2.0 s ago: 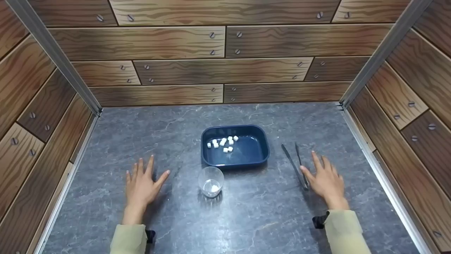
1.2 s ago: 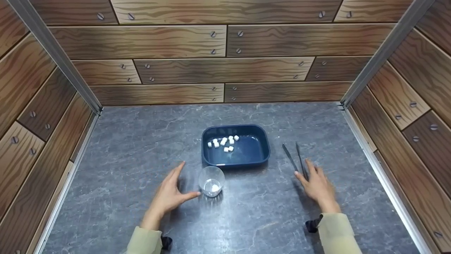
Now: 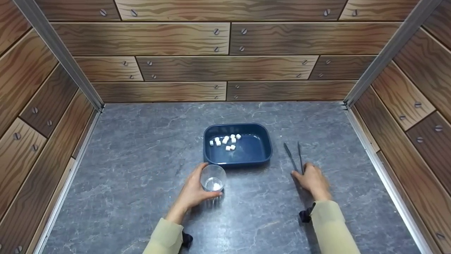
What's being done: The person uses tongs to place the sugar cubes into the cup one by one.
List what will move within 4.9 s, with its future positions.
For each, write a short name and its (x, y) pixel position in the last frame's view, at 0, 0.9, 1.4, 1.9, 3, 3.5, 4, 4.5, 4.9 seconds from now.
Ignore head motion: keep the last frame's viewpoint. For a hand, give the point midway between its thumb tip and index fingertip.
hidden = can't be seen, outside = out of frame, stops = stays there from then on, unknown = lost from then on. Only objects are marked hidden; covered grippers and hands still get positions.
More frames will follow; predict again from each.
dark tongs: (297, 159) (296, 160) (300, 162) (304, 163) (286, 146) (262, 150) (253, 151) (247, 150) (246, 149)
right hand: (302, 173) (303, 176) (308, 178) (313, 177) (295, 159) (274, 159) (266, 160) (262, 159) (261, 158)

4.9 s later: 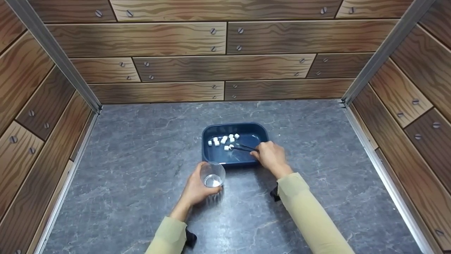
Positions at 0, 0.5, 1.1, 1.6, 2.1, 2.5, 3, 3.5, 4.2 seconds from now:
dark tongs: (245, 148) (244, 149) (244, 149) (244, 149) (243, 148) (243, 147) (238, 159) (240, 162) (242, 155)
white sugar cube: (231, 146) (231, 146) (231, 146) (232, 146) (230, 144) (228, 142) (220, 153) (209, 181) (209, 181)
right hand: (260, 157) (259, 157) (258, 157) (259, 158) (258, 157) (258, 158) (255, 169) (254, 173) (256, 161)

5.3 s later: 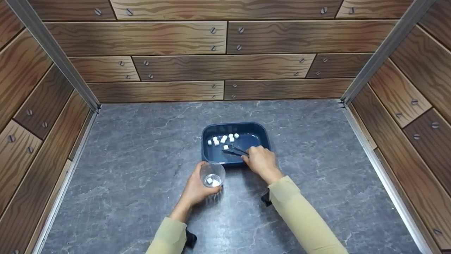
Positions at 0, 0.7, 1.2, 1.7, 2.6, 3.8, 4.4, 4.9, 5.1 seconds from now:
dark tongs: (237, 152) (236, 151) (237, 150) (237, 150) (241, 149) (235, 158) (238, 162) (244, 156) (242, 154)
white sugar cube: (225, 147) (225, 147) (226, 147) (227, 146) (229, 143) (218, 151) (214, 176) stops
right hand: (251, 159) (251, 159) (251, 159) (251, 159) (254, 158) (252, 167) (251, 172) (257, 164) (256, 162)

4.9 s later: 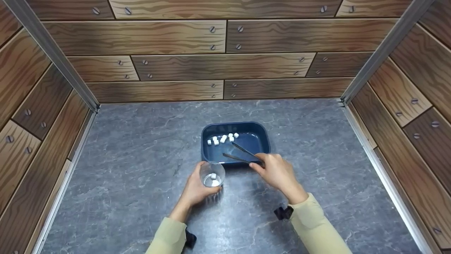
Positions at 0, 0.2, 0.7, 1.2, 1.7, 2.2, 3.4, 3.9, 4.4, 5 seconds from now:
dark tongs: (244, 156) (242, 154) (233, 147) (227, 147) (226, 147) (224, 147) (226, 147) (226, 147) (230, 150) (238, 150)
right hand: (257, 163) (255, 161) (248, 153) (242, 154) (242, 155) (241, 156) (242, 156) (242, 155) (245, 159) (250, 157)

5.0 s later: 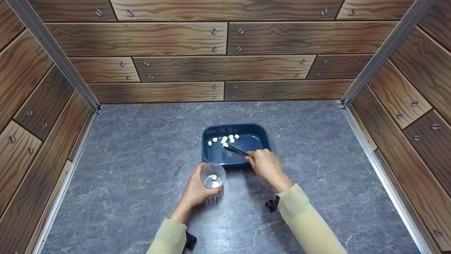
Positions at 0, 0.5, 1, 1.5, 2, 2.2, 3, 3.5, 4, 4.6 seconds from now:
dark tongs: (238, 151) (240, 153) (234, 167) (231, 173) (240, 165) (244, 160) (245, 147) (243, 146) stops
white sugar cube: (225, 145) (226, 144) (216, 160) (209, 174) (207, 183) stops
right hand: (251, 158) (254, 161) (250, 174) (247, 181) (254, 173) (258, 169) (259, 155) (256, 156) stops

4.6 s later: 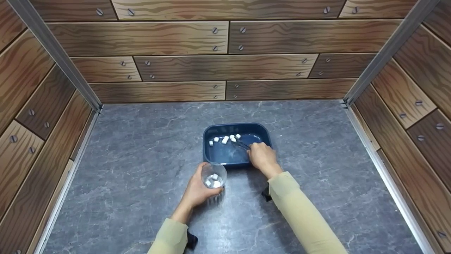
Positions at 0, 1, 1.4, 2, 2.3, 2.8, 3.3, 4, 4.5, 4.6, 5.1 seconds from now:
dark tongs: (242, 145) (244, 147) (244, 148) (243, 152) (242, 155) (236, 169) (236, 177) (244, 159) (246, 151) (246, 150) (247, 145)
white sugar cube: (233, 140) (236, 141) (234, 143) (231, 144) (229, 146) (219, 163) (219, 180) stops
right hand: (255, 154) (258, 157) (258, 158) (256, 162) (257, 165) (253, 180) (255, 189) (258, 170) (261, 163) (261, 162) (262, 157)

